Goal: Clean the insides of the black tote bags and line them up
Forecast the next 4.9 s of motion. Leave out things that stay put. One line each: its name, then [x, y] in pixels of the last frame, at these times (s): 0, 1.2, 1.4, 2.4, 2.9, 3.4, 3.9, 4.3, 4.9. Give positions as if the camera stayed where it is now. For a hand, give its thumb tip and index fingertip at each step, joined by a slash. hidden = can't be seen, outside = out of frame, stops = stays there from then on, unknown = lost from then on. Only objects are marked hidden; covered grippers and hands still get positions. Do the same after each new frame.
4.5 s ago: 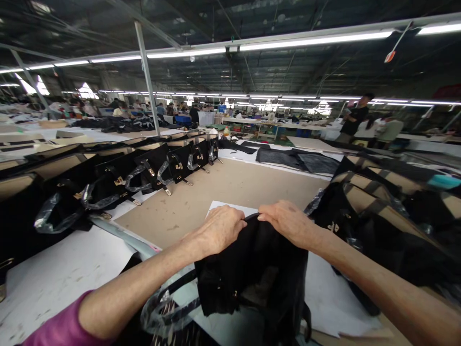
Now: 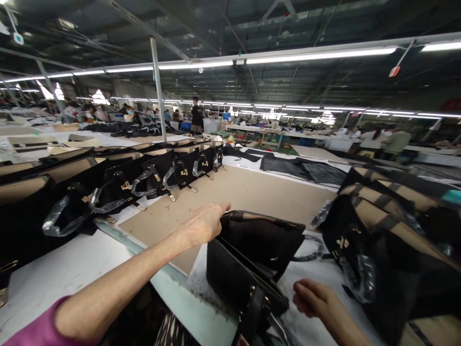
black tote bag with gold hardware: [252, 264] [265, 271] [264, 270] [261, 270] [261, 272] [261, 267] [259, 269] [259, 269] [285, 283]
left hand: [214, 223]/[229, 216] [256, 227]/[254, 233] [254, 226]/[253, 230] [250, 224]/[252, 227] [249, 224]/[250, 220] [234, 232]/[235, 223] [231, 230]/[237, 229] [229, 231]/[236, 216] [254, 235]/[256, 204]

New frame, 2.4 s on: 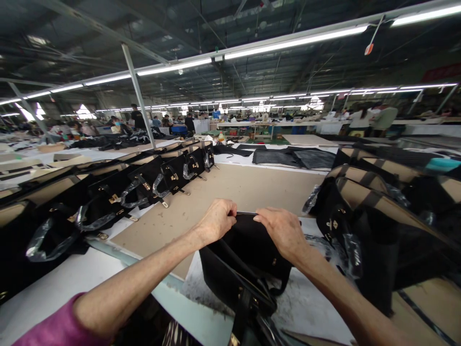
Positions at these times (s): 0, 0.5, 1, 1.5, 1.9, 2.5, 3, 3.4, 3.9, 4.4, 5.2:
black tote bag with gold hardware: [245, 264] [245, 267] [245, 261] [243, 264] [243, 264] [269, 273] [258, 266] [264, 265] [258, 266] [261, 272] [245, 267]
left hand: [232, 220]/[234, 223] [231, 221]/[232, 216] [217, 230]/[219, 221] [213, 229]/[220, 227] [212, 230]/[218, 214] [237, 231]/[238, 199] [223, 220]/[230, 204] [229, 217]/[229, 218] [221, 218]/[226, 201] [216, 274]/[204, 237] [189, 254]/[196, 244]
right hand: [257, 216]/[259, 220] [243, 216]/[247, 223] [242, 213]/[245, 219] [243, 212]/[245, 220] [233, 215]/[239, 219] [265, 217]/[272, 223] [265, 219]/[274, 224] [266, 218]/[273, 223] [266, 213]/[264, 209] [237, 218]/[225, 210] [221, 216]/[227, 223]

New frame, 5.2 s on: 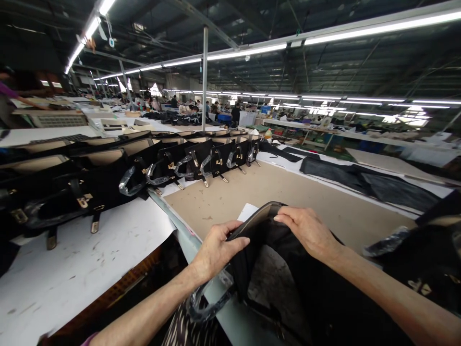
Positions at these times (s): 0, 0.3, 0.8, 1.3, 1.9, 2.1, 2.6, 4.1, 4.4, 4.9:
black tote bag with gold hardware: [306, 284] [305, 286] [312, 283] [318, 284] [308, 276] [312, 276] [308, 277] [323, 277] stops
left hand: [247, 241]/[252, 234] [249, 240]/[253, 240] [254, 239]/[258, 247] [258, 240]/[263, 249] [268, 225]/[265, 210] [268, 211]/[269, 214] [269, 209]/[273, 210] [278, 210]/[287, 216] stops
right hand: [278, 217]/[283, 226] [273, 213]/[280, 222] [276, 210]/[277, 214] [277, 209]/[270, 204] [274, 206]/[274, 210] [284, 209]/[281, 200] [324, 237]/[327, 243] [306, 221]/[296, 217] [304, 222]/[297, 220] [303, 218]/[295, 221]

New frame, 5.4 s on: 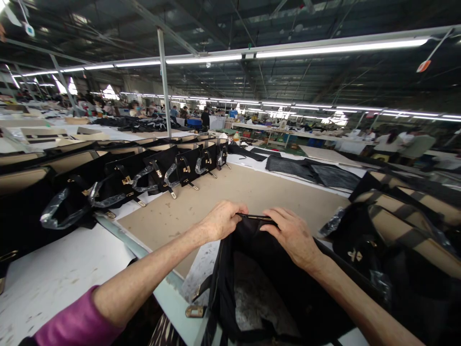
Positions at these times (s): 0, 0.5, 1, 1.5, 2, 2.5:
black tote bag with gold hardware: [277, 279] [280, 276] [280, 277] [278, 278] [287, 284] [276, 312]
left hand: [238, 218]/[246, 223] [238, 217]/[246, 222] [238, 217]/[246, 222] [239, 217]/[246, 221] [248, 216]/[256, 208] [243, 264]/[237, 231]
right hand: [264, 226]/[263, 216] [263, 223]/[269, 220] [259, 222]/[263, 219] [251, 218]/[258, 222] [257, 215]/[261, 220] [272, 236]/[278, 244]

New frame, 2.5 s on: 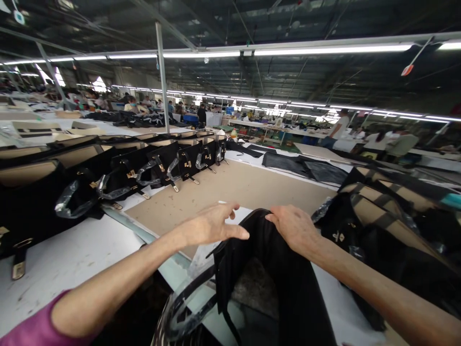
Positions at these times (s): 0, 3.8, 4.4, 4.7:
black tote bag with gold hardware: [375, 250] hidden [351, 272] [285, 258]
left hand: [250, 233]/[242, 212] [319, 290]/[322, 295] [294, 252]/[286, 223] [244, 244]/[244, 230]

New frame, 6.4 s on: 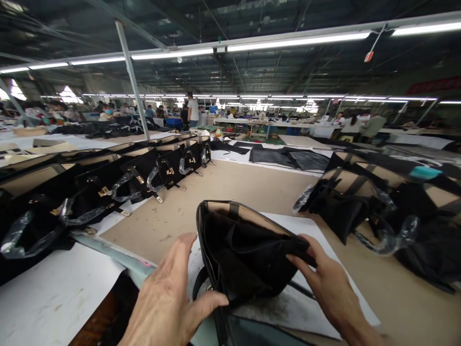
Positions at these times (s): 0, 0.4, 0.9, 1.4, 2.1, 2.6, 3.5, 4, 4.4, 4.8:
black tote bag with gold hardware: [249, 255] [248, 258] [262, 262] [261, 259] [260, 250] [258, 252] [254, 251] stops
left hand: [216, 287]/[203, 238] [237, 247]/[242, 246] [249, 250]/[249, 235] [260, 219]/[255, 225] [250, 213]/[248, 215] [249, 211]/[248, 214] [239, 216]/[240, 199] [238, 209]/[237, 213] stops
right hand: [295, 254]/[300, 238] [296, 241]/[293, 239] [306, 243]/[305, 232] [304, 231]/[301, 228] [303, 222]/[300, 221] [293, 217]/[291, 217] [265, 208]/[268, 214] [261, 207]/[265, 212] [244, 204]/[250, 208] [245, 204]/[253, 210]

